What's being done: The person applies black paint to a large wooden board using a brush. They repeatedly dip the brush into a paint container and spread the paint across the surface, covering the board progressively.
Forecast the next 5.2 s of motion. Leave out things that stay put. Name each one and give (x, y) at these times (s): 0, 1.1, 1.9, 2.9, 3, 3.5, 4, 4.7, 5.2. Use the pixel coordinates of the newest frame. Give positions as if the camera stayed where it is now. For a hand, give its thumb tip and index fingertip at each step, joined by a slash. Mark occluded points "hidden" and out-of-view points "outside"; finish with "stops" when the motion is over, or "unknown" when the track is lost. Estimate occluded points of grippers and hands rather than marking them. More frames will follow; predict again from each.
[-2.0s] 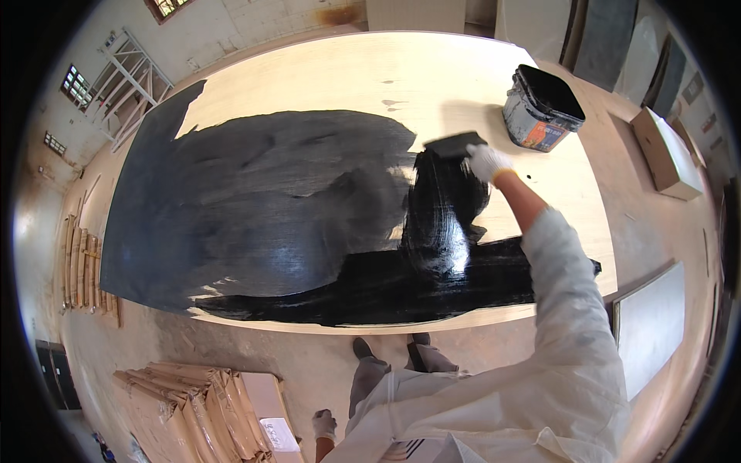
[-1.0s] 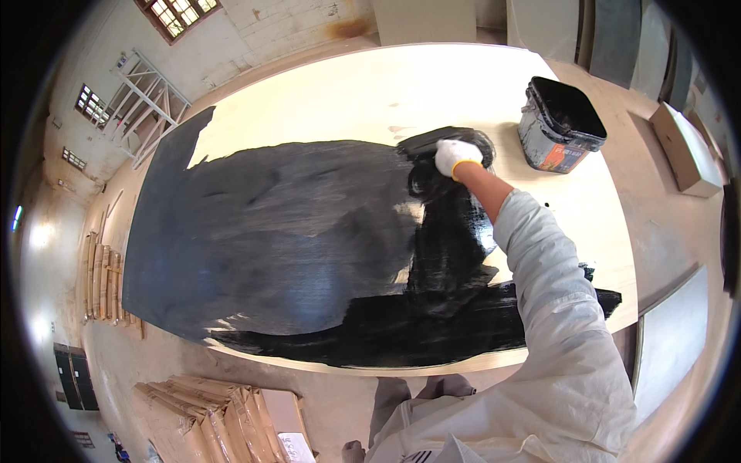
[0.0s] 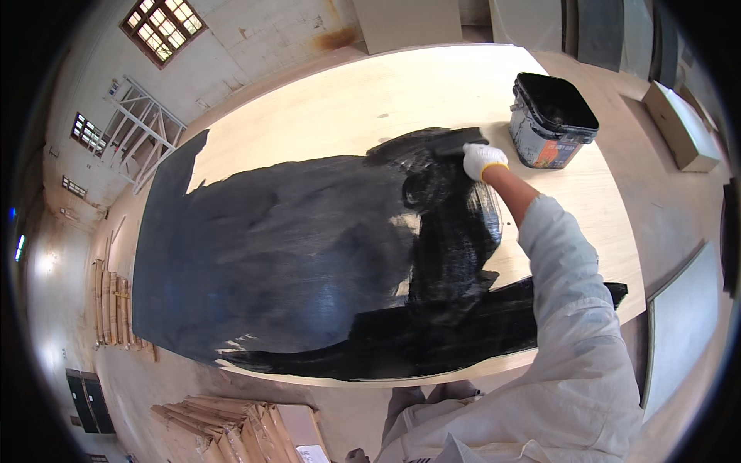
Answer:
wide black paint brush: (459, 146) (475, 154) (521, 208) (529, 281) (552, 310) (566, 307) (596, 295) (582, 220) (532, 243)
left hand: (361, 437)/(367, 440) (365, 446)/(366, 446) (368, 433)/(369, 432) (346, 406)/(346, 405) (345, 405)/(345, 404) (354, 412)/(355, 411) (365, 412)/(366, 409) (379, 425)/(381, 423) (377, 437)/(378, 434)
right hand: (472, 154)/(468, 152) (499, 162)/(487, 154) (556, 216)/(536, 205) (552, 311)/(544, 294) (567, 341)/(564, 323) (582, 342)/(577, 321) (610, 326)/(606, 306) (598, 235)/(593, 228) (563, 255)/(549, 239)

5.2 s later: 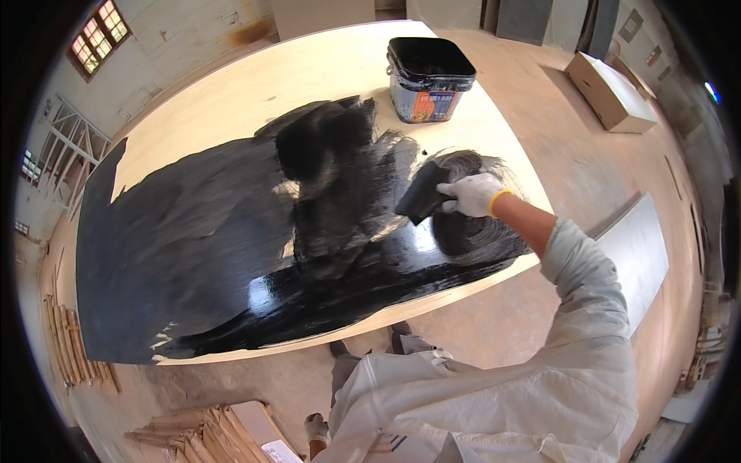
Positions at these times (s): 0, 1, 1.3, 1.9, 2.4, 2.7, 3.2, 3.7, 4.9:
wide black paint brush: (425, 192) (406, 204) (438, 204) (327, 185) (295, 186) (287, 191) (304, 264) (318, 202) (191, 304)
left hand: (318, 412)/(319, 409) (324, 419)/(325, 416) (317, 406)/(319, 404) (322, 416)/(325, 416) (338, 428)/(340, 427) (329, 420)/(331, 419) (329, 417)/(330, 415) (353, 437)/(355, 435) (341, 437)/(342, 434)
right hand: (459, 200)/(444, 188) (448, 221)/(431, 203) (462, 222)/(457, 206) (361, 186)/(343, 175) (335, 177)/(308, 178) (326, 177)/(301, 177) (346, 258)/(328, 249) (353, 177)/(328, 184) (183, 275)/(183, 290)

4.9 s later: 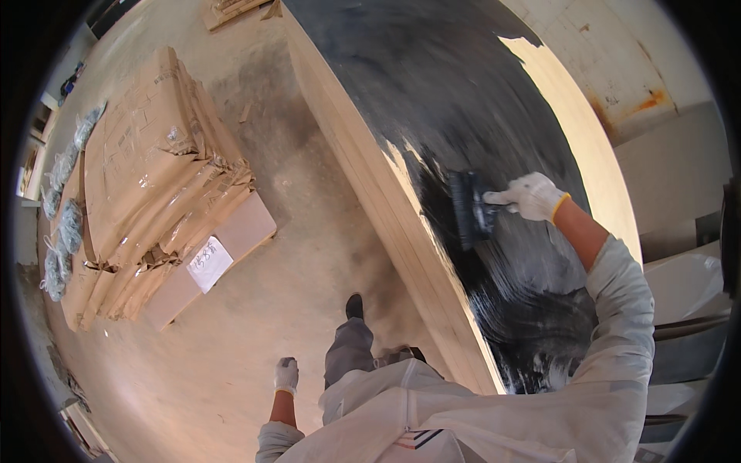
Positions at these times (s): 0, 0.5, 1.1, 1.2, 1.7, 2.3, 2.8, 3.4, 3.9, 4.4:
wide black paint brush: (472, 208) (455, 174) (409, 166) (419, 172) (418, 175) (453, 239) (490, 339) (485, 327) (492, 350) (492, 368)
left hand: (293, 358)/(294, 356) (297, 355)/(299, 353) (301, 367)/(302, 366) (301, 363)/(303, 361) (307, 375)/(308, 374) (310, 377)/(311, 376) (317, 375)/(319, 373) (338, 434)/(339, 433) (328, 426)/(329, 423) (332, 434)/(331, 432)
right hand: (514, 207)/(488, 198) (496, 170)/(470, 161) (456, 147)/(424, 152) (461, 154)/(433, 156) (464, 155)/(434, 166) (495, 224)/(468, 230) (524, 331)/(504, 333) (515, 316)/(499, 317) (524, 341)/(506, 339) (522, 356)/(505, 355)

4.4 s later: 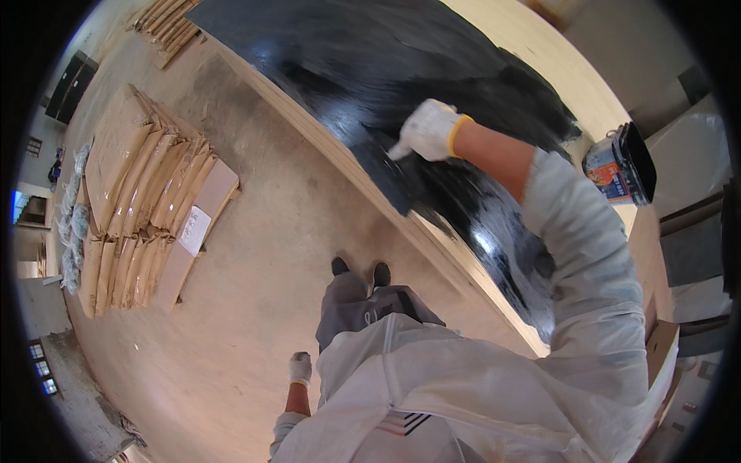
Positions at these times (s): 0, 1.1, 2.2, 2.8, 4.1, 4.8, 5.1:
wide black paint brush: (386, 171) (490, 230) (528, 316) (532, 328) (537, 324) (554, 225) (550, 219)
left hand: (305, 352)/(308, 352) (351, 404)/(353, 402) (388, 405)/(389, 403) (375, 394)/(375, 391) (455, 428)/(455, 426) (523, 396)/(521, 393) (540, 399)/(539, 397)
right hand: (415, 145)/(399, 155) (532, 210)/(499, 220) (556, 303)/(541, 308) (557, 315)/(544, 316) (574, 302)/(547, 309) (582, 213)/(554, 211) (577, 213)/(556, 203)

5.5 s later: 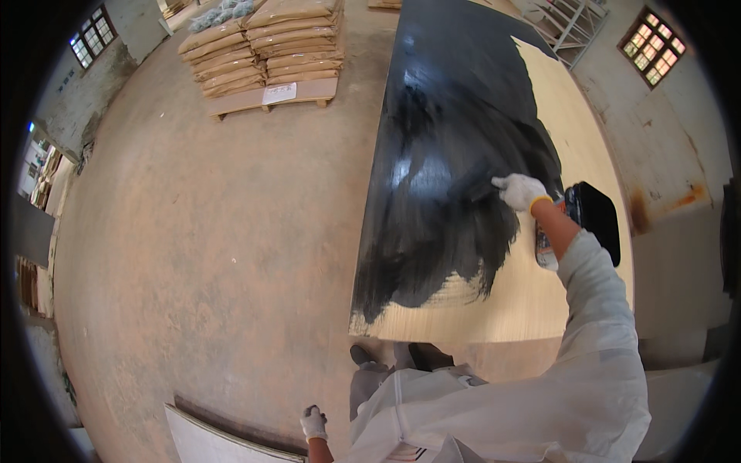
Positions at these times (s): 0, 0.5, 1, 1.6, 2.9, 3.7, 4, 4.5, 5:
wide black paint brush: (479, 185) (428, 101) (399, 179) (412, 305) (391, 306) (381, 288) (368, 294) (419, 259) (421, 283)
left hand: (315, 408)/(317, 406) (362, 442)/(363, 441) (355, 416)/(356, 414) (389, 445)/(390, 443) (443, 438)/(443, 436) (456, 439)/(456, 437) (451, 439)/(451, 437) (447, 437)/(447, 435) (433, 437)/(432, 434)
right hand: (505, 191)/(494, 180) (453, 90)/(445, 88) (431, 154)/(408, 167) (437, 271)/(420, 287) (395, 273)/(380, 293) (392, 249)/(374, 270) (376, 258)/(363, 278) (439, 229)/(418, 248) (430, 250)/(418, 266)

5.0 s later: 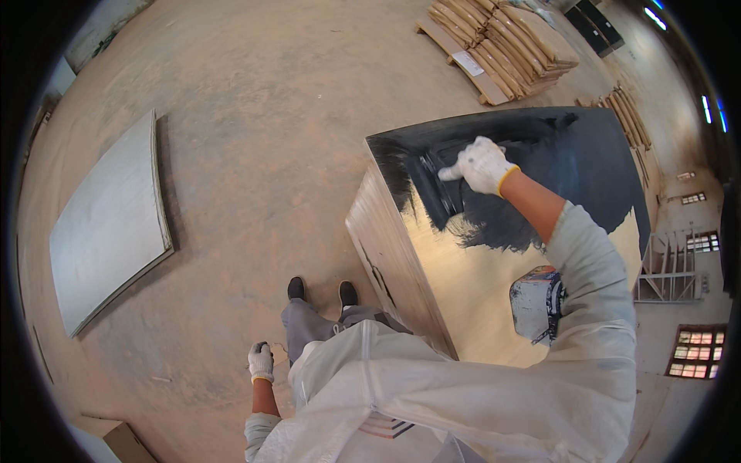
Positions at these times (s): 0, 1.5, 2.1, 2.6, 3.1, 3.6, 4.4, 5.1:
wide black paint brush: (435, 186) (475, 353) (541, 414) (606, 358) (589, 341) (598, 345) (564, 339) (450, 269)
square bucket of black paint: (538, 304) (538, 304) (554, 294) (572, 329) (588, 342) (593, 336) stops
left hand: (266, 344)/(267, 343) (497, 273)/(492, 265) (554, 280)/(547, 283) (574, 327)/(567, 324) (589, 351)/(576, 347) (594, 356)/(589, 347) (498, 371)/(498, 358) (289, 350)/(287, 351)
right hand: (469, 169)/(446, 176) (460, 394)/(480, 376) (513, 440)/(533, 432) (597, 385)/(604, 374) (593, 350)/(592, 347) (606, 352)/(606, 350) (572, 363)/(575, 349) (469, 299)/(465, 291)

